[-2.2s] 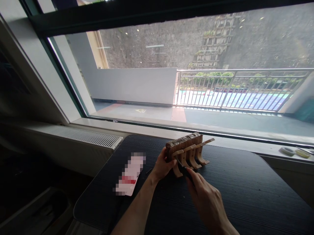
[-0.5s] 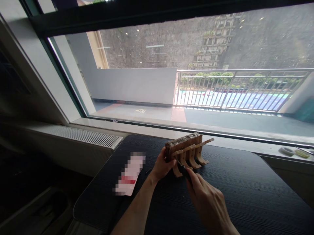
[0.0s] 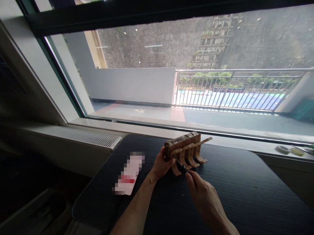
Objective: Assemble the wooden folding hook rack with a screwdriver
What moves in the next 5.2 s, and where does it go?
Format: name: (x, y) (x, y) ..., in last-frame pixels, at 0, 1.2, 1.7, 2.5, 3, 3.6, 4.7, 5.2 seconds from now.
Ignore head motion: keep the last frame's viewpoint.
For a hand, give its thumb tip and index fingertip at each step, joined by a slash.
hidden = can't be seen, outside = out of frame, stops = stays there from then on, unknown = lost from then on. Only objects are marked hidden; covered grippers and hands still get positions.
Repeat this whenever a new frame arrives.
wooden hook rack: (184, 151) (185, 151) (184, 151) (190, 165) (187, 167) (188, 168) (185, 165) (183, 166)
black-handled screwdriver: (184, 170) (186, 172) (184, 169) (209, 183) (202, 209) (203, 206) (189, 171) (185, 168)
left hand: (175, 160)/(172, 150) (175, 160)/(172, 149) (175, 159)/(172, 149) (176, 173)/(171, 164) (168, 180)/(162, 158) (176, 185)/(172, 171) (174, 176)/(168, 163) (175, 177)/(172, 166)
right hand: (189, 174)/(186, 173) (190, 179)/(187, 166) (189, 175)/(186, 168) (220, 188)/(211, 182) (201, 194)/(198, 182) (201, 194)/(201, 195) (185, 163)/(191, 166) (181, 163)/(186, 166)

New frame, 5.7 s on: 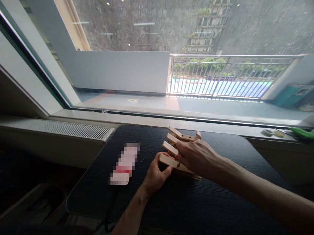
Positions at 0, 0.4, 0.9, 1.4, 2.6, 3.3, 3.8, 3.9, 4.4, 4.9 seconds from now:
right hand: (177, 155)/(178, 150) (182, 158)/(185, 162) (178, 155)/(180, 154) (175, 153)/(181, 153) (187, 157)/(185, 157) (180, 157)/(184, 159) (181, 151)/(183, 154) (179, 152)/(182, 152) (178, 153)/(182, 153) (181, 154)/(180, 155)

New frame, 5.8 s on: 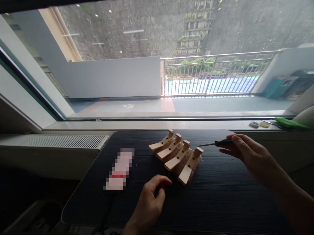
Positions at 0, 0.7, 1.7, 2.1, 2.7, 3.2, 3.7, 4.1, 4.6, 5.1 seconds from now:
wooden hook rack: (178, 157) (178, 160) (185, 172) stops
black-handled screwdriver: (221, 143) (227, 163) (198, 146) (197, 143) (177, 135) (175, 137) (174, 137) (174, 138) (170, 138) (171, 136)
small dark screw: (138, 163) (138, 163) (138, 163) (138, 163) (138, 163) (138, 163) (138, 163) (138, 163) (138, 163) (145, 157)
left hand: (162, 185)/(168, 179) (155, 152)/(151, 145) (163, 151)/(162, 145) (165, 155)/(163, 145) (163, 155)/(164, 149) (163, 155)/(164, 150) (163, 155)/(164, 150) (163, 155)/(164, 151) (163, 155)/(164, 150) (157, 159)/(159, 150)
right hand: (232, 136)/(227, 137) (214, 153)/(211, 148) (186, 141)/(184, 138) (185, 139)/(183, 137) (173, 126)/(169, 125) (173, 130)/(170, 130) (172, 131)/(169, 132) (171, 131)/(169, 133) (171, 139)/(168, 139) (166, 136)/(174, 137)

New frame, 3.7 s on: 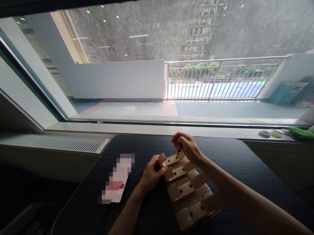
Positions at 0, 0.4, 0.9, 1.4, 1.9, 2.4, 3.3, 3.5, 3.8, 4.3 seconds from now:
wooden hook rack: (188, 191) (189, 189) (189, 190) (189, 188) (188, 187) (188, 187) (188, 187) (186, 184) (182, 183) (192, 186)
black-handled screwdriver: (180, 148) (179, 148) (175, 149) (176, 146) (193, 140) (192, 151) (180, 148) (178, 151) (175, 158) (192, 153)
small dark screw: (138, 172) (138, 172) (138, 172) (145, 167) (155, 162) (167, 155) hidden hidden hidden hidden
left hand: (166, 167)/(167, 161) (166, 167)/(167, 161) (166, 167)/(167, 161) (159, 171)/(162, 161) (139, 171)/(143, 171) (164, 151)/(164, 147) (161, 163)/(161, 150) (164, 166)/(166, 153) (165, 169)/(168, 163) (168, 158)/(169, 146)
right hand: (177, 141)/(174, 142) (176, 141)/(173, 143) (176, 150)/(173, 150) (170, 146)/(178, 147) (191, 132)/(193, 139) (182, 155)/(179, 150) (178, 149)/(174, 152) (176, 151)/(173, 154) (174, 159)/(174, 163) (187, 156)/(185, 158)

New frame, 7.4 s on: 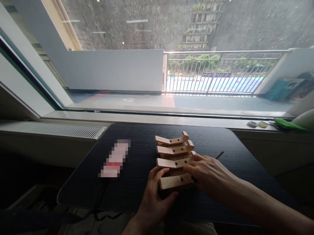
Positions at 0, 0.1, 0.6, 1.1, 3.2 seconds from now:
wooden hook rack: (177, 163) (177, 163) (181, 160) (181, 159) (183, 158)
black-handled screwdriver: (212, 161) (217, 160) (221, 160) (217, 177) (217, 162)
left hand: (171, 191)/(168, 170) (167, 191)/(164, 171) (199, 178)/(196, 179) (202, 175)/(197, 178) (193, 182)/(192, 182)
right hand: (194, 176)/(190, 179) (196, 175)/(190, 176) (208, 162)/(200, 161) (208, 179)/(201, 178) (202, 163)/(206, 170)

